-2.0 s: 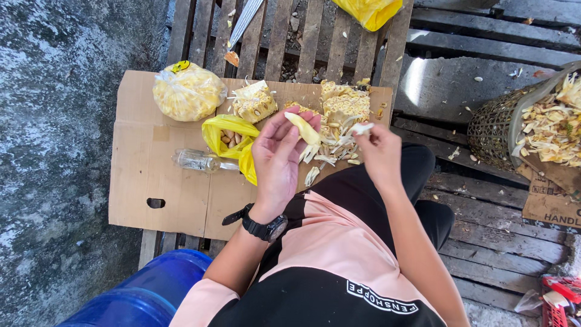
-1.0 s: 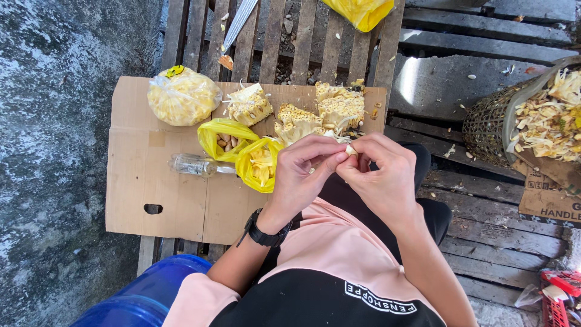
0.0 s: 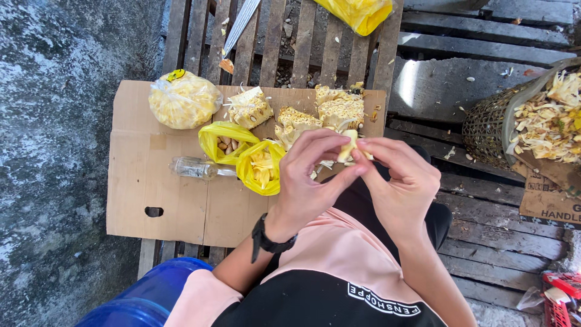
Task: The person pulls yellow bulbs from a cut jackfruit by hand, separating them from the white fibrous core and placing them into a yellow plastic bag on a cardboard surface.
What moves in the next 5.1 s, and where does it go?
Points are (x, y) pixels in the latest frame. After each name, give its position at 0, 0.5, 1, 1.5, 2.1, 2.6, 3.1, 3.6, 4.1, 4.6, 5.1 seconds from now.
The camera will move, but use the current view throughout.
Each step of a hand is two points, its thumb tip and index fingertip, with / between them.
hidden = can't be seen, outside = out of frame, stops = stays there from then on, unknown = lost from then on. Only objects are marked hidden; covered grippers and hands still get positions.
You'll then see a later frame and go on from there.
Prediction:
pale yellow jackfruit bulb: (348, 145) (362, 144) (344, 142) (309, 141) (328, 145) (328, 143) (314, 139) (270, 148) hidden hidden hidden
cut jackfruit chunk with white fibers: (296, 124) (296, 124) (296, 124) (296, 124) (296, 124) (296, 124) (296, 124) (296, 124) (296, 124) (257, 90) (286, 104)
left hand: (355, 171)/(347, 145) (319, 148)/(325, 139) (332, 155)/(331, 142) (298, 139)/(301, 127) (310, 137)/(317, 126) (337, 150)/(324, 131) (320, 144)/(310, 126) (273, 154)/(270, 142) (262, 156)/(260, 151) (302, 147)/(307, 137) (314, 145)/(320, 128)
right hand: (361, 152)/(365, 140) (399, 141)/(404, 130) (339, 163)/(354, 138) (385, 157)/(389, 139) (346, 163)/(345, 154) (346, 162)/(343, 164) (349, 154)/(344, 152) (346, 144)/(341, 140) (339, 141)/(339, 139) (323, 140)/(320, 127) (329, 141)/(329, 134)

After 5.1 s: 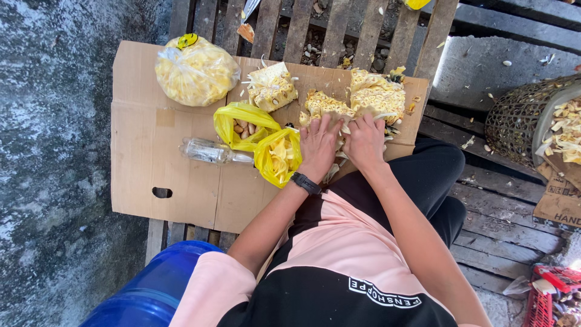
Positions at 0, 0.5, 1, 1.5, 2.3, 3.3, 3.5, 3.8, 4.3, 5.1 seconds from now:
pale yellow jackfruit bulb: hidden hidden hidden (382, 150) (385, 177) (394, 170) (393, 166) (391, 164) (382, 166) (359, 161)
cut jackfruit chunk with white fibers: (325, 109) (325, 108) (324, 109) (349, 152) stops
left hand: (332, 138)/(341, 120) (331, 139)/(338, 118) (333, 137)/(338, 115) (364, 161)/(366, 137) (374, 163)/(365, 144) (386, 184)/(390, 165) (379, 177)/(384, 162) (380, 176)/(379, 159) (386, 180)/(379, 163) (365, 169)/(365, 156)
right hand: (349, 135)/(350, 127) (344, 133)/(350, 131) (345, 139)/(349, 137) (391, 156)/(394, 137) (410, 181)/(399, 168) (404, 175)/(400, 162) (397, 176)/(398, 161) (400, 172)/(392, 153) (392, 167)/(382, 159) (379, 173)/(370, 165)

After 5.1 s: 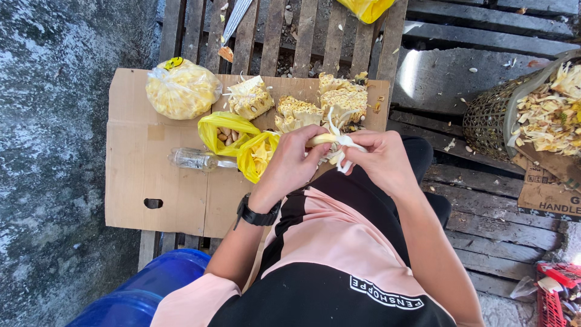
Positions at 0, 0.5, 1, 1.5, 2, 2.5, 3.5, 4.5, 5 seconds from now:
pale yellow jackfruit bulb: (325, 140) (314, 143) (323, 147) (327, 140) (322, 133) (309, 115) (320, 132) (312, 148) (312, 157)
small pale jackfruit bulb: hidden hidden hidden hidden hidden hidden (346, 134) (352, 151) (351, 154)
left hand: (330, 144)/(330, 134) (314, 147)/(325, 141) (325, 150)/(333, 143) (327, 147)/(327, 134) (314, 138)/(325, 122) (303, 124)/(310, 107) (320, 137)/(325, 125) (344, 148)/(343, 142) (345, 156)/(346, 153)
right hand: (344, 150)/(337, 144) (345, 135)/(342, 126) (347, 138)/(334, 124) (370, 116)/(366, 115) (346, 139)/(340, 124) (323, 157)/(324, 146) (345, 146)/(345, 130) (355, 164)/(360, 143) (355, 165)/(358, 154)

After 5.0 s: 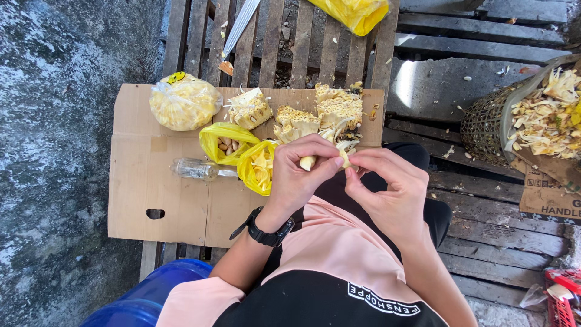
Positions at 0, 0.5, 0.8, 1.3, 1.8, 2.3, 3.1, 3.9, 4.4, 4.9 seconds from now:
pale yellow jackfruit bulb: (308, 163) (310, 161) (312, 166) (313, 157) (313, 160) (314, 161) (280, 158) (261, 161) (266, 164) (324, 140)
small pale jackfruit bulb: (345, 159) (341, 160) (348, 164) (348, 162) (363, 151) (345, 157) hidden hidden hidden hidden
left hand: (339, 161)/(340, 158) (339, 162)/(342, 156) (339, 165)/(340, 161) (338, 158)/(343, 154) (336, 160)/(337, 159) (343, 153)/(345, 146) (306, 148)/(309, 143) (269, 163)/(266, 158) (270, 169)/(268, 158) (314, 147)/(329, 131)
right hand: (349, 169)/(351, 159) (347, 170)/(351, 157) (348, 172)/(347, 162) (356, 162)/(353, 155) (382, 140)/(377, 134) (357, 156)/(350, 138) (370, 126)/(370, 120) (342, 134)/(336, 129) (303, 175)/(290, 168) (328, 152)/(331, 133)

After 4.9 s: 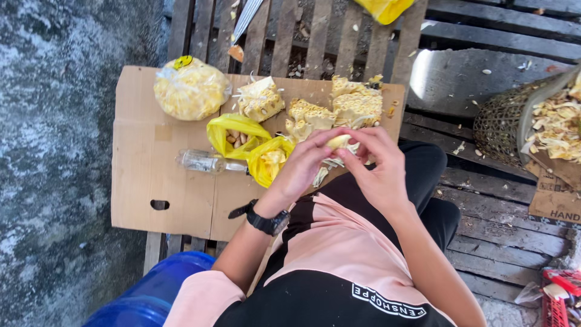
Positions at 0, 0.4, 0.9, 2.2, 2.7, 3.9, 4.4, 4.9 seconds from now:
pale yellow jackfruit bulb: (339, 142) (396, 157) (410, 172) (375, 166) (371, 171) (321, 162) (279, 151) hidden
left hand: (328, 149)/(344, 132) (384, 169)/(394, 147) (398, 184)/(409, 162) (359, 165)/(359, 156) (341, 156)/(347, 149) (313, 169)/(310, 151) (276, 163)/(282, 156) (289, 157)/(289, 156)
right hand: (343, 154)/(347, 135) (394, 160)/(400, 143) (412, 163)/(416, 157) (370, 180)/(388, 160) (402, 182)/(404, 170) (341, 170)/(335, 159) (351, 134)/(353, 128) (330, 128)/(329, 122)

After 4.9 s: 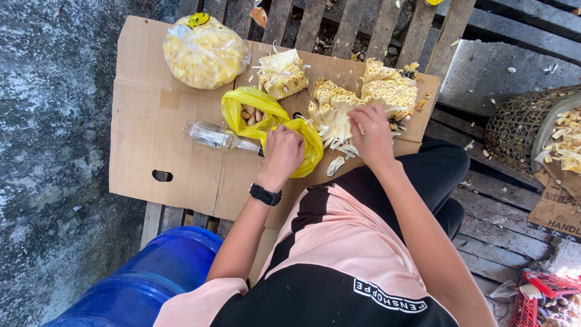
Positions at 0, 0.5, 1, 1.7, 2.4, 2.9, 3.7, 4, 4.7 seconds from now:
left hand: (302, 145)/(302, 144) (323, 125)/(325, 106) (319, 124)/(323, 115) (318, 123)/(322, 116) (320, 120)/(319, 118) (317, 121)/(317, 119) (317, 120)/(317, 120) (318, 122)/(318, 119) (321, 124)/(318, 122)
right hand: (352, 120)/(352, 113) (332, 126)/(331, 117) (329, 127)/(327, 119) (334, 131)/(336, 125) (331, 125)/(333, 118) (330, 130)/(331, 116) (330, 128)/(334, 125) (331, 121)/(340, 119) (327, 122)/(338, 123)

